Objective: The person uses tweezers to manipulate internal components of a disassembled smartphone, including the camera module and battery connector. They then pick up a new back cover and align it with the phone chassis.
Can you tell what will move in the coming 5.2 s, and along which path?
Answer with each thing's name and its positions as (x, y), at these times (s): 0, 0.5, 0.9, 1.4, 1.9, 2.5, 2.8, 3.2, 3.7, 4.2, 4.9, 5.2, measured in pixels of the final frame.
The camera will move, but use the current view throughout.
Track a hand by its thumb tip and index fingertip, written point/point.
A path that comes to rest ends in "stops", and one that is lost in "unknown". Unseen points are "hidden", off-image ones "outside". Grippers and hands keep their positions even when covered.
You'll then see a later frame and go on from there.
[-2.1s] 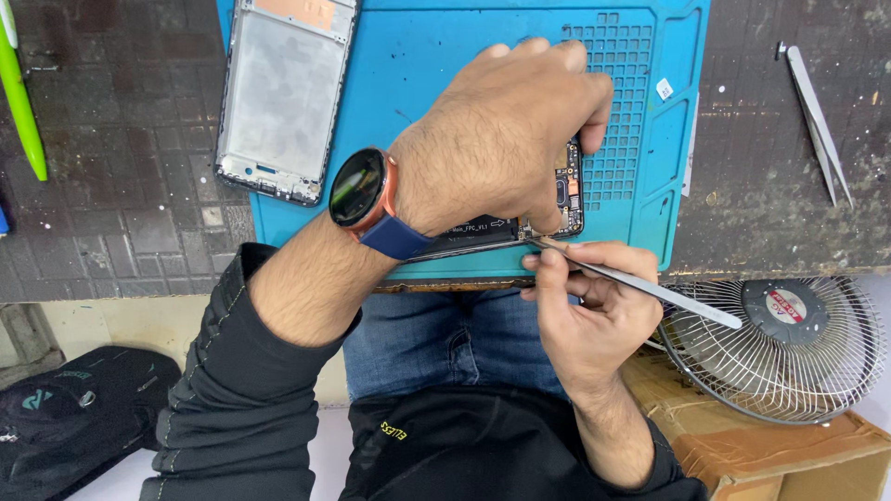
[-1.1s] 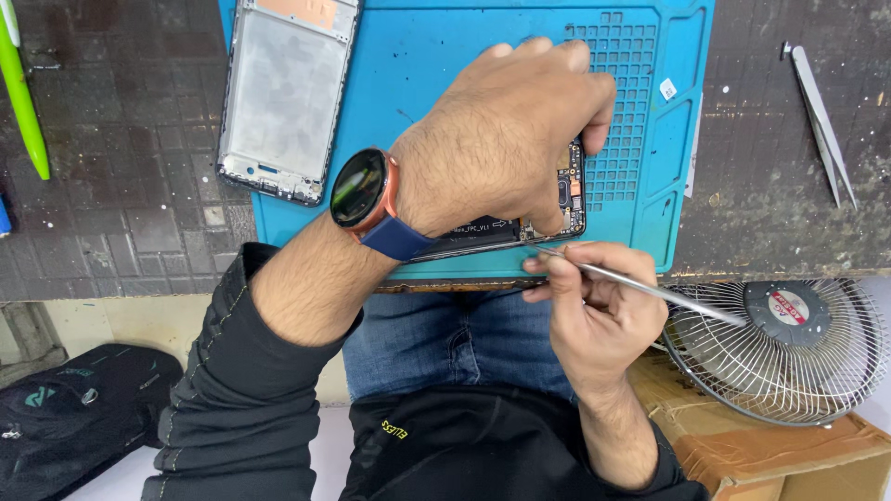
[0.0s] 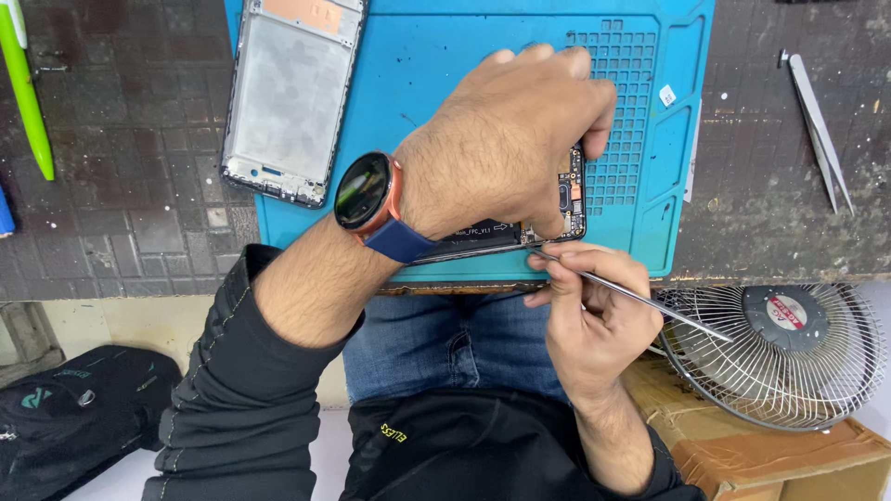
long metal tweezers: (631, 295) (625, 307) (650, 302) (632, 297) (633, 292) (630, 296) (633, 293) (628, 295) (633, 285) stops
right hand: (561, 260)/(573, 251) (558, 266)/(577, 259) (585, 263)/(601, 250) (560, 261)/(586, 253) (562, 259)/(588, 251) (555, 258)/(583, 251) (558, 259)/(586, 254) (552, 258)/(580, 253) (551, 255)/(580, 246) (540, 255)/(565, 247) stops

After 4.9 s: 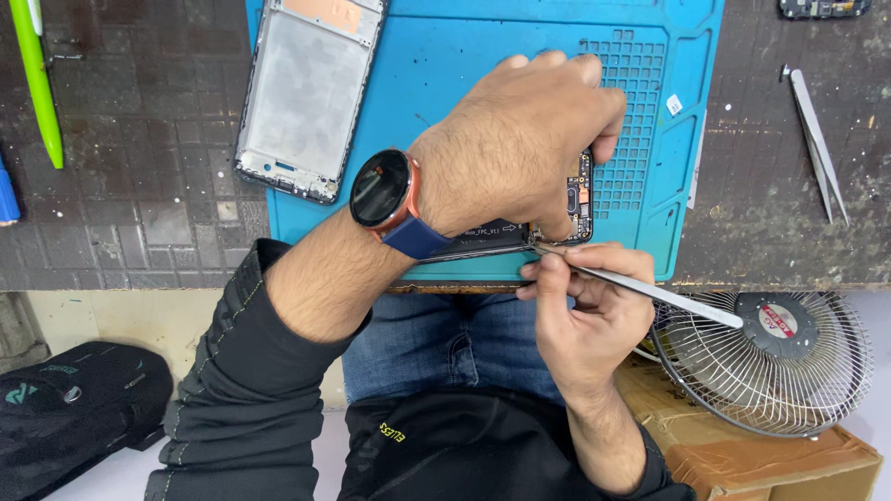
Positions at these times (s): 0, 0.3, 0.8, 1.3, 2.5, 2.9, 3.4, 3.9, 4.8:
long metal tweezers: (638, 285) (633, 284) (632, 281) (631, 282) (629, 281) (626, 280) (624, 272) (620, 275) (629, 276)

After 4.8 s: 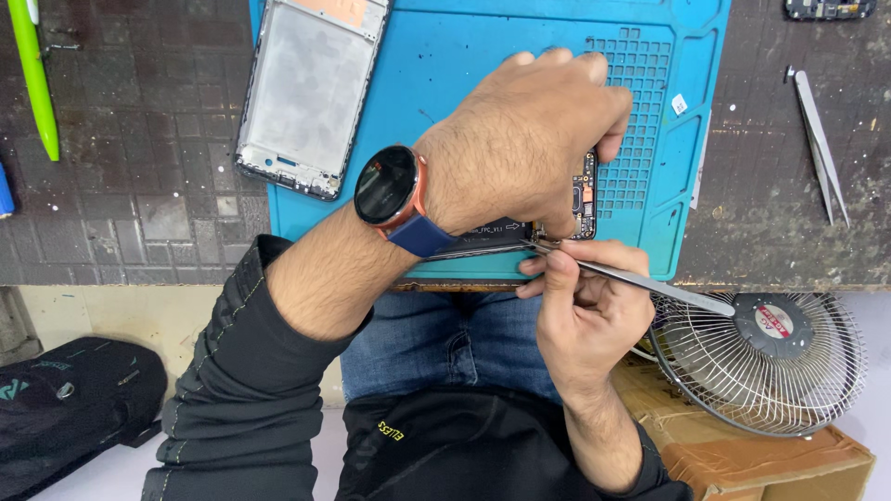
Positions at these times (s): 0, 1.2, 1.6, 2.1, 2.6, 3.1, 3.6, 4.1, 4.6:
long metal tweezers: (631, 277) (617, 273) (615, 271) (609, 267) (606, 260) (606, 260) (611, 261) (604, 261) (599, 261)
opened smartphone with exposed battery: (496, 199) (496, 199) (495, 197) (481, 204) (476, 208) (483, 207) stops
left hand: (549, 235)/(596, 153) (552, 229)/(593, 153) (553, 219)/(592, 150) (546, 210)/(572, 140) (491, 249)/(469, 216) (482, 254)/(466, 232) (495, 260)/(478, 233) (484, 255)/(474, 231) (482, 255)/(468, 237)
right hand: (557, 250)/(574, 247) (540, 250)/(552, 243) (538, 249)/(551, 243) (534, 249)/(547, 239) (529, 246)/(541, 235) stops

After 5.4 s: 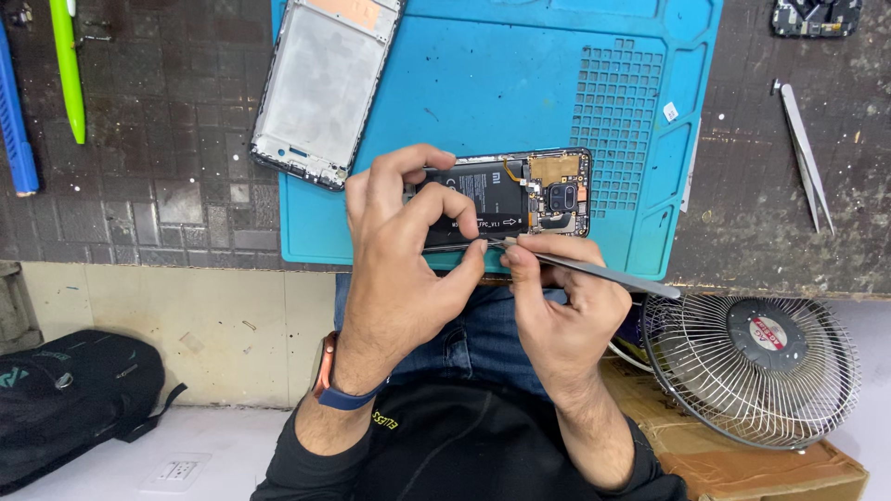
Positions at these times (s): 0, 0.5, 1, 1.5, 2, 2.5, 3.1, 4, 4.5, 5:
left hand: (479, 246)/(464, 233) (472, 246)/(458, 238) (464, 246)/(452, 238) (464, 248)/(448, 242) (463, 247)/(447, 237) (469, 260)/(470, 227) (465, 257)/(468, 232) (480, 258)/(476, 241) (479, 258)/(476, 239) (465, 257)/(461, 245)

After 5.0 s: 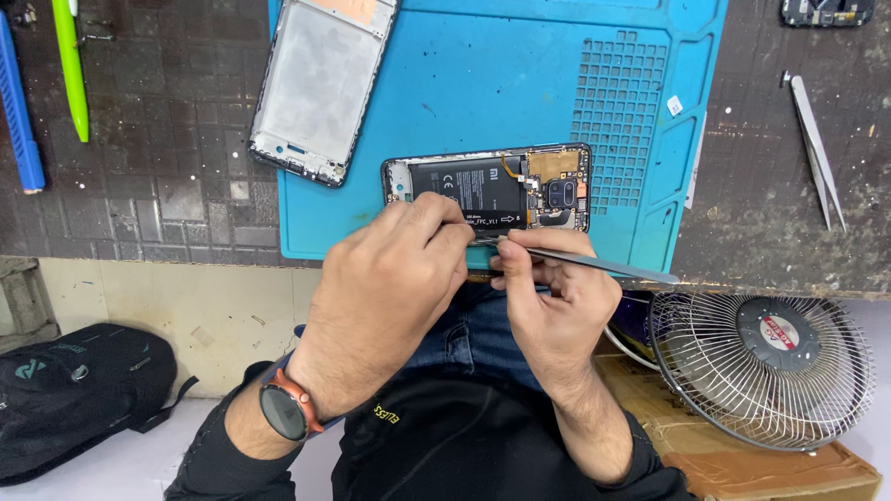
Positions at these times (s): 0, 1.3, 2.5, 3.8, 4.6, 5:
long metal tweezers: (578, 259) (595, 263) (563, 262) (561, 257) (575, 269) (596, 256)
opened smartphone with exposed battery: (486, 195) (487, 193) (485, 194) (484, 195) (497, 191) (513, 191)
left hand: (459, 253)/(455, 241) (477, 254)/(472, 240) (450, 268)/(473, 244) (460, 252)/(454, 241) (466, 242)/(461, 228) (476, 246)/(475, 230)
right hand: (507, 242)/(518, 233) (520, 240)/(532, 235) (498, 245)/(506, 233) (493, 243)/(501, 235) (520, 255)/(514, 234) (536, 240)/(546, 229)

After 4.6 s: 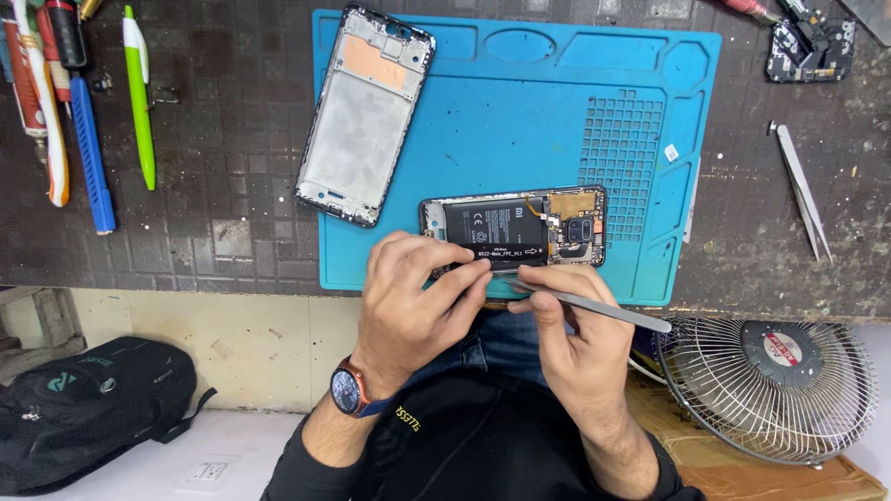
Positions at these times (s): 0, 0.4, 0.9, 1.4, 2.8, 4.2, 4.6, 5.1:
long metal tweezers: (585, 303) (603, 290) (595, 294) (594, 295) (585, 293) (580, 296) (581, 297) (595, 298)
left hand: (483, 276)/(480, 265) (493, 280)/(493, 267) (498, 281)/(498, 270) (498, 278)/(495, 269) (479, 282)/(473, 266) (472, 287)/(469, 281) (471, 289)/(467, 289) (473, 289)/(469, 290)
right hand: (534, 289)/(528, 269) (547, 274)/(556, 264) (542, 275)/(549, 268) (539, 276)/(545, 269) (525, 272)/(538, 266) (520, 272)/(532, 265) (523, 272)/(534, 267) (537, 269)/(547, 264)

